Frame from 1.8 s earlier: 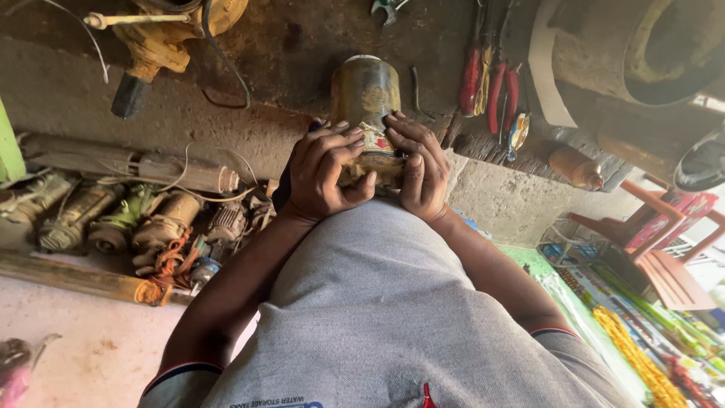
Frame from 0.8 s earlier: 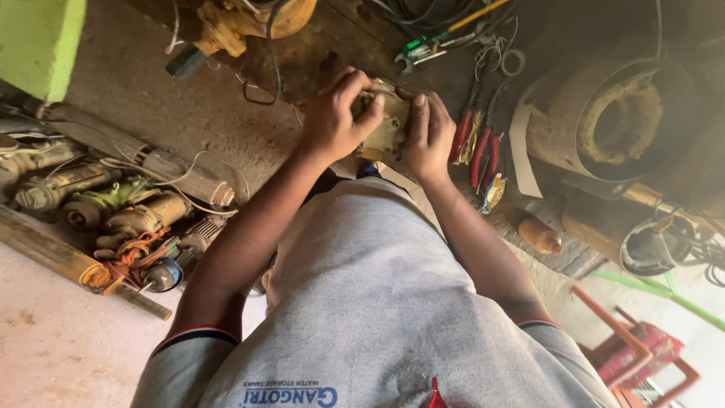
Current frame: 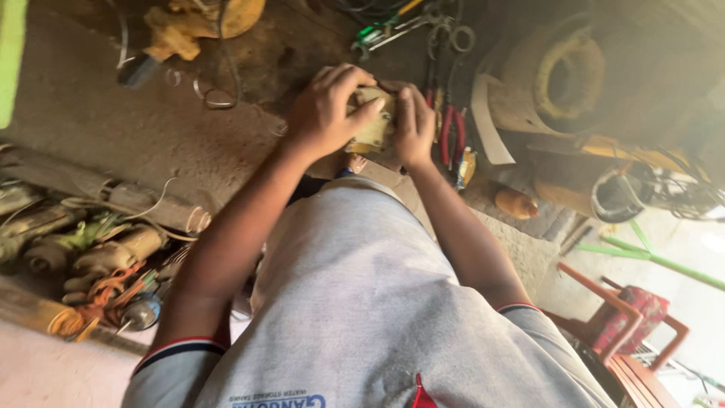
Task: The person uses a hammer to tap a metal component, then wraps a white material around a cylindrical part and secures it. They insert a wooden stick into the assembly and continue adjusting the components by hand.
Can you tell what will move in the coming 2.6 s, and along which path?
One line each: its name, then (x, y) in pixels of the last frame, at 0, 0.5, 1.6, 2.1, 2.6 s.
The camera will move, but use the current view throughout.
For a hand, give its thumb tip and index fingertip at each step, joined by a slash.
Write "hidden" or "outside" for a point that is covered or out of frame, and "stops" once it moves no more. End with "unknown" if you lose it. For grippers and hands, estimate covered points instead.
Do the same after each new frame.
cylindrical pump motor with yellow end cap: (369, 118) (367, 112) (364, 114) (363, 107) (360, 107)
left hand: (380, 102)/(366, 83) (377, 109)/(362, 69) (373, 108)/(356, 61) (361, 103)/(349, 53) (368, 103)/(351, 57)
right hand: (406, 90)/(387, 86) (399, 78)/(386, 83) (398, 47)/(420, 24) (401, 40)/(405, 33) (398, 43)/(400, 48)

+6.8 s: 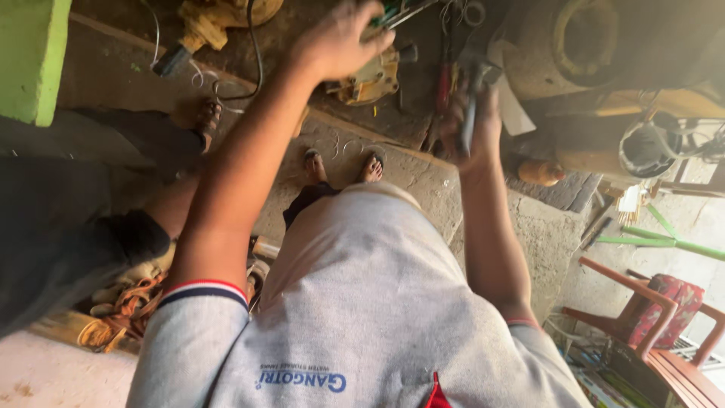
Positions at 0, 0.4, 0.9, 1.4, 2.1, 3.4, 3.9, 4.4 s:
cylindrical pump motor with yellow end cap: hidden (372, 72) (369, 70) (372, 66) (369, 58) (368, 59) (352, 64) (359, 71)
metal hammer: (473, 96) (459, 115) (434, 24) (431, 21) (434, 22) (447, 44) stops
right hand: (492, 85)/(466, 86) (446, 145)/(445, 130) (417, 35)/(431, 41) (416, 38)/(422, 39) (418, 38)/(424, 41) (434, 49)/(444, 17) (361, 91)/(353, 7) (372, 101)/(362, 21)

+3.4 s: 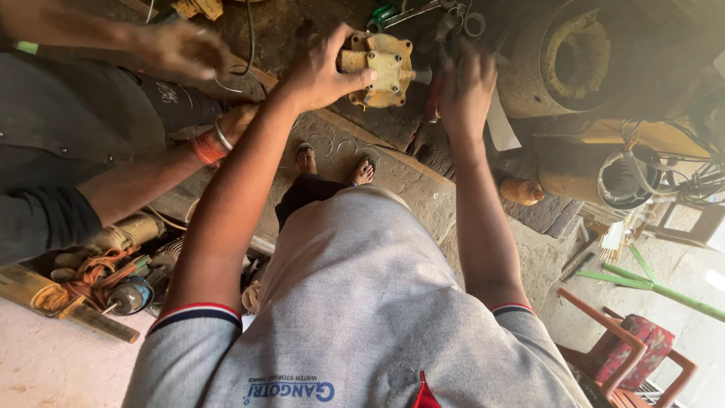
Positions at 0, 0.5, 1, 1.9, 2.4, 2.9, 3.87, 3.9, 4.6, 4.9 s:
cylindrical pump motor with yellow end cap: (377, 70) (361, 73) (367, 81) (369, 76) (367, 88) (361, 76) (369, 75) (371, 75) (380, 85) (380, 90)
left hand: (374, 79)/(353, 41) (363, 75)/(338, 33) (357, 101)/(341, 78) (373, 84)/(354, 35) (382, 115)/(361, 57) (374, 121)/(361, 65) (375, 113)/(362, 68) (375, 114)/(361, 66) (389, 104)/(357, 62) (386, 105)/(354, 69)
right hand: (444, 69)/(457, 39) (367, 101)/(370, 18) (377, 112)/(377, 33) (377, 114)/(386, 36) (369, 115)/(389, 56) (370, 116)/(393, 72) (375, 111)/(395, 66) (376, 111)/(395, 65) (452, 66)/(470, 45) (451, 71)/(465, 51)

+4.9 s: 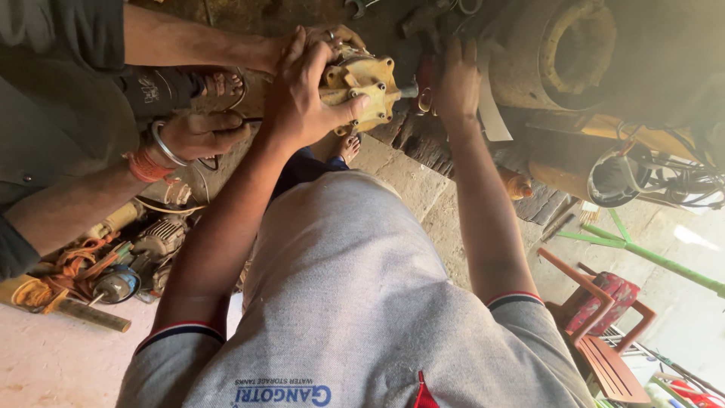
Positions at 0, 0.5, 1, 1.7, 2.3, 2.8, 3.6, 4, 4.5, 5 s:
cylindrical pump motor with yellow end cap: (359, 88) (354, 87) (354, 83) (346, 84) (350, 80) (346, 85) (348, 85) (350, 77) (348, 66) (348, 63)
metal hammer: (433, 39) (460, 99) (440, 87) (385, 62) (429, 150) (401, 149) (408, 48) (390, 39) (445, 110) (391, 117)
left hand: (366, 105)/(331, 65) (360, 102)/(326, 55) (361, 96)/(326, 51) (356, 91)/(321, 55) (356, 82)/(327, 53) (353, 80)/(324, 57) (354, 80)/(327, 47) (357, 79)/(326, 47) (353, 64)/(325, 39) (354, 67)/(325, 38)
right hand: (435, 63)/(450, 41) (455, 125)/(459, 97) (428, 112)/(425, 91) (395, 92)/(389, 69) (418, 163)/(417, 150) (406, 165)/(404, 152) (420, 80)/(417, 44) (405, 82)/(400, 52) (436, 136)/(436, 112) (406, 151)/(400, 131)

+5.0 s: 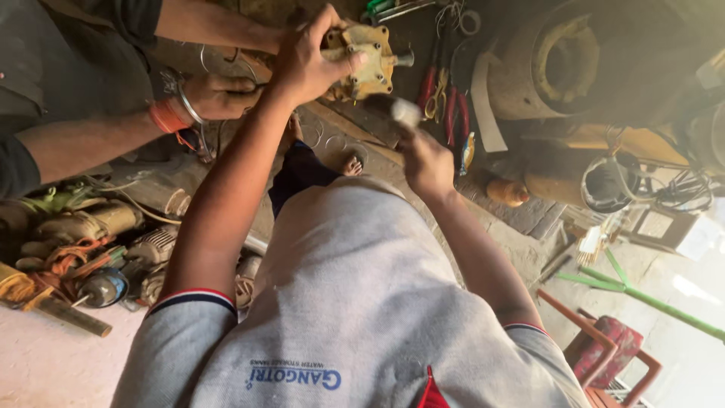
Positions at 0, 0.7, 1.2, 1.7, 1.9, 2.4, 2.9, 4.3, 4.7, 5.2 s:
cylindrical pump motor with yellow end cap: (360, 61) (363, 64) (361, 70) (361, 63) (359, 63) (369, 67) stops
metal hammer: (399, 119) (463, 79) (431, 71) (413, 87) (401, 80) (364, 89) (377, 83) (468, 74) (438, 96) (390, 83)
left hand: (366, 65)/(340, 37) (367, 60)/(344, 35) (367, 61)/(347, 29) (344, 24)/(365, 19) (346, 16)/(369, 22) (358, 32)/(368, 27) (355, 12)/(376, 20) (372, 48)/(356, 27) (368, 32)/(363, 34) (363, 29)/(377, 42)
right hand: (412, 148)/(407, 127) (463, 117)/(475, 83) (440, 104)/(442, 73) (433, 120)/(442, 87) (409, 117)/(418, 85) (399, 116)/(398, 83) (401, 118)/(405, 85) (452, 120)/(457, 91) (442, 123)/(452, 92) (410, 125)/(410, 92)

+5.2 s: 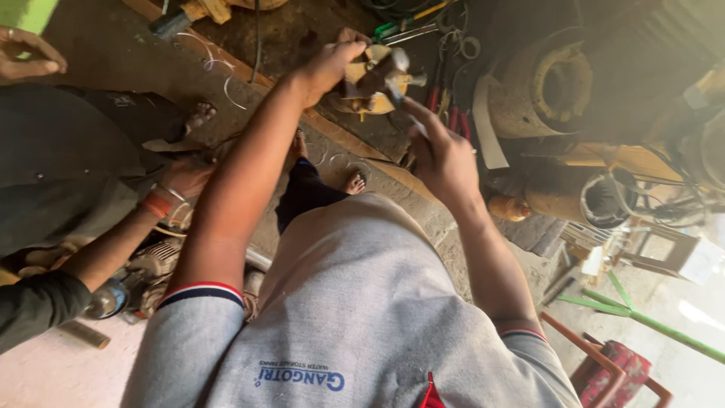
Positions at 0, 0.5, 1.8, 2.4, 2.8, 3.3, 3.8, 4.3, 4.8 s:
cylindrical pump motor with yellow end cap: (373, 79) (371, 81) (371, 80) (373, 87) (376, 91) (392, 114) (399, 123) (392, 94) (375, 80)
metal hammer: (390, 86) (387, 99) (435, 137) (446, 72) (460, 54) (497, 79) stops
left hand: (361, 46)/(374, 59) (359, 48)/(367, 50) (375, 74)/(358, 45) (379, 94)/(357, 53) (386, 96)/(359, 52) (414, 102)/(395, 58) (381, 92)/(381, 97) (411, 127)/(404, 110) (374, 81)/(365, 50)
right hand: (409, 134)/(408, 103) (404, 135)/(402, 104) (429, 156)/(432, 136) (445, 107)/(446, 77) (457, 94)/(458, 61) (399, 153)/(430, 82) (400, 166)/(451, 116) (387, 165)/(424, 117) (398, 117)/(421, 70)

